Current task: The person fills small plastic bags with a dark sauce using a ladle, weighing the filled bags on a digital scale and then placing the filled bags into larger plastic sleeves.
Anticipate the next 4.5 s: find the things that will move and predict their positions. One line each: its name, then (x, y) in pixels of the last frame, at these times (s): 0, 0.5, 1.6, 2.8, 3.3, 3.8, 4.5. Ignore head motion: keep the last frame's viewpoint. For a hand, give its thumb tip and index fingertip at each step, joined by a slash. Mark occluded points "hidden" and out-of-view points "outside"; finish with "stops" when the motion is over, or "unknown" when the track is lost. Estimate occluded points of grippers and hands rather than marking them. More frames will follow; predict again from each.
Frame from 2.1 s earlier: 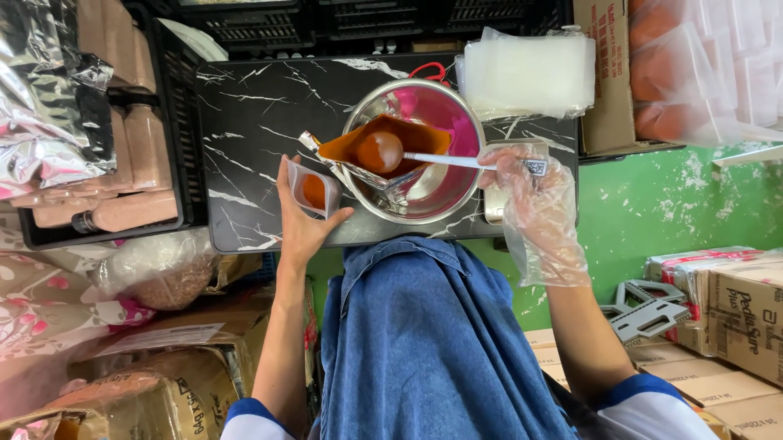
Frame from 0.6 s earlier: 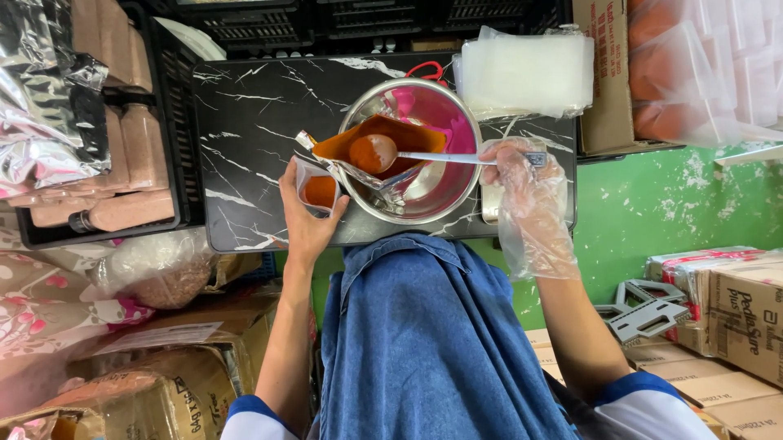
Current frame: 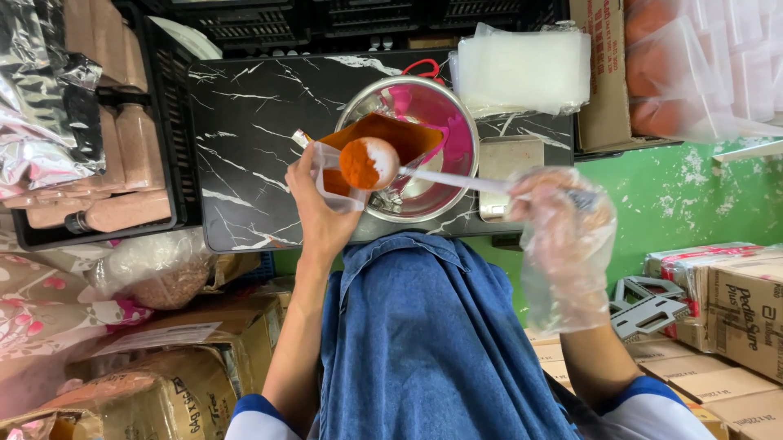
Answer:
small translucent pouch with orange contents: (336, 180) (350, 181) (569, 190) (562, 171) (562, 171) (551, 170) (368, 253)
long-handled metal ladle: (453, 180) (401, 210) (448, 145) hidden hidden hidden (446, 148)
left hand: (369, 188)/(311, 144) (372, 195)/(319, 141) (563, 222)/(576, 136) (541, 221)/(492, 126) (551, 230)/(544, 135) (538, 192)/(531, 150) (406, 228)/(372, 205)
right hand: (539, 182)/(519, 199) (436, 227)/(442, 237) (580, 196)/(582, 157) (640, 177)/(635, 147) (631, 185)/(635, 153) (661, 182)/(646, 157) (459, 186)/(469, 133)

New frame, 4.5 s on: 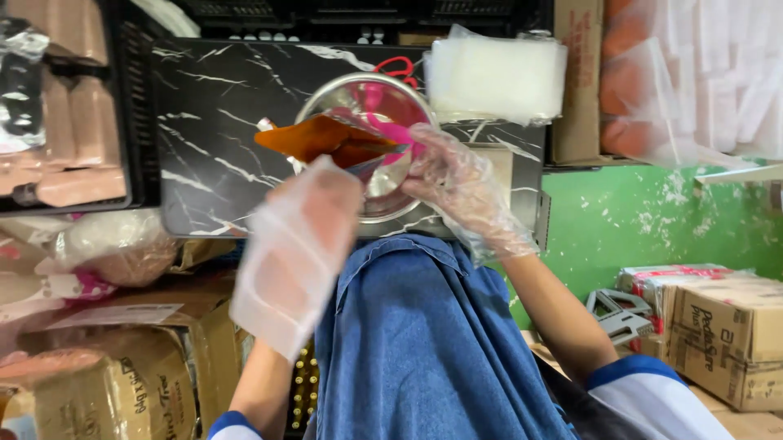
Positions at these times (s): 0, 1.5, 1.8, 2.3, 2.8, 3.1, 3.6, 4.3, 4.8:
small translucent pouch with orange contents: (300, 251) (246, 161) (261, 160) (264, 164) (263, 163) (244, 152) (215, 153) (285, 262) (507, 178)
long-handled metal ladle: (373, 152) (402, 164) (347, 172) (337, 167) (339, 168) (377, 164) (398, 157) (373, 140) (373, 140)
left hand: (348, 228)/(314, 201) (240, 185)/(209, 136) (231, 189)/(214, 133) (233, 193)/(214, 134) (233, 192)/(212, 134) (220, 192)/(198, 134) (207, 202)/(178, 149) (320, 250)/(329, 198) (486, 200)/(497, 155)
right hand: (398, 191)/(411, 137) (519, 192)/(505, 172) (406, 166)/(397, 176) (398, 137)/(385, 164) (398, 140)/(383, 165) (446, 148)/(433, 167) (440, 168)/(435, 169) (441, 177)/(441, 136) (528, 170)/(503, 159)

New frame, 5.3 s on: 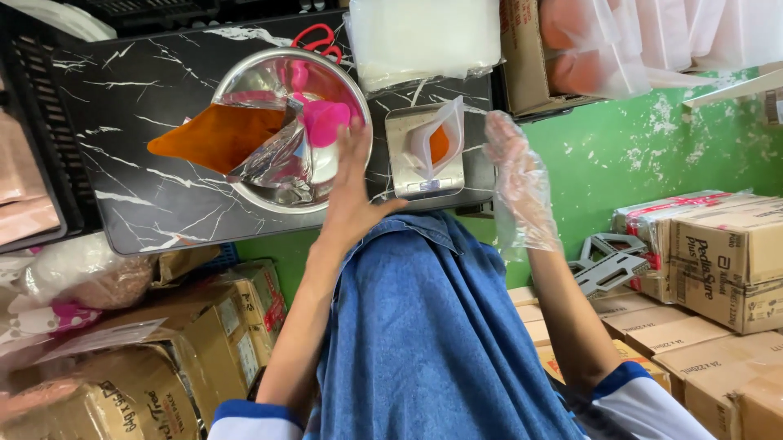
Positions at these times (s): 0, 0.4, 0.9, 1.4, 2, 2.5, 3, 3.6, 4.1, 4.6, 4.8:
small translucent pouch with orange contents: (437, 143) (437, 143) (437, 143) (437, 143) (371, 205) (73, 222) (157, 191) (158, 186) stops
long-handled metal ladle: hidden hidden hidden hidden hidden (264, 142) (301, 132) (300, 142) (308, 141) stops
left hand: (408, 206)/(369, 125) (377, 213)/(328, 147) (410, 199)/(368, 130) (452, 202)/(453, 93) (395, 223)/(373, 147) (127, 226)/(1, 182) (214, 207)/(95, 165) (208, 196)/(97, 157) (208, 196)/(96, 157) (222, 201)/(93, 161) (221, 197)/(94, 161)
right hand: (514, 139)/(496, 112) (528, 154)/(520, 125) (541, 159)/(527, 133) (560, 151)/(546, 142) (446, 141)/(453, 109) (244, 143)/(240, 136) (320, 116)/(313, 128) (315, 123)/(309, 146) (322, 118)/(317, 145) (326, 112)/(319, 142) (326, 111)/(322, 139)

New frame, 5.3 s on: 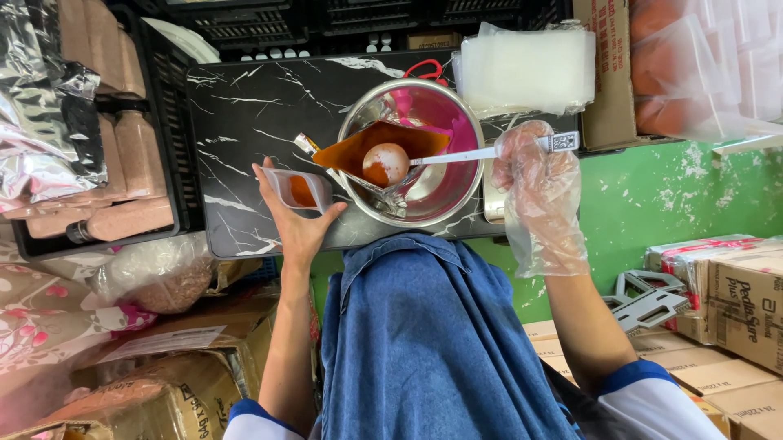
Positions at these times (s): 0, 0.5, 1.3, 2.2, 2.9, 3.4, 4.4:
small translucent pouch with orange contents: (300, 191) (301, 190) (339, 177) (376, 230) (512, 221) (598, 180) (582, 173)
long-handled metal ladle: (459, 156) (462, 154) (402, 213) (419, 157) (434, 147) stops
left hand: (349, 205)/(250, 166) (338, 196)/(256, 162) (373, 190)/(297, 139) (413, 266)/(351, 164) (514, 248)/(529, 161) (592, 207)/(606, 141) (522, 186)/(483, 133)
right hand: (517, 132)/(509, 158) (525, 131)/(514, 155) (474, 194)/(477, 189) (458, 182)/(465, 135) (569, 205)/(603, 154) (619, 164)/(617, 136) (647, 175)/(622, 154)

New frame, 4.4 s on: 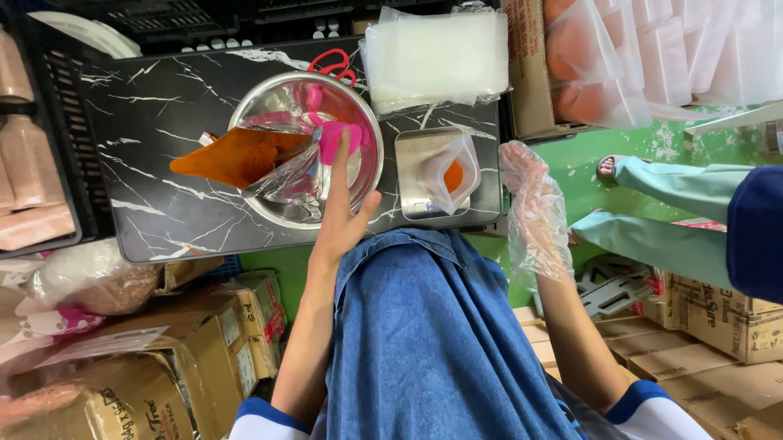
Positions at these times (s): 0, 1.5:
small translucent pouch with orange contents: (450, 175) (431, 193)
left hand: (384, 190)/(348, 133) (372, 167)/(376, 182)
right hand: (541, 171)/(522, 148) (484, 162)/(495, 135)

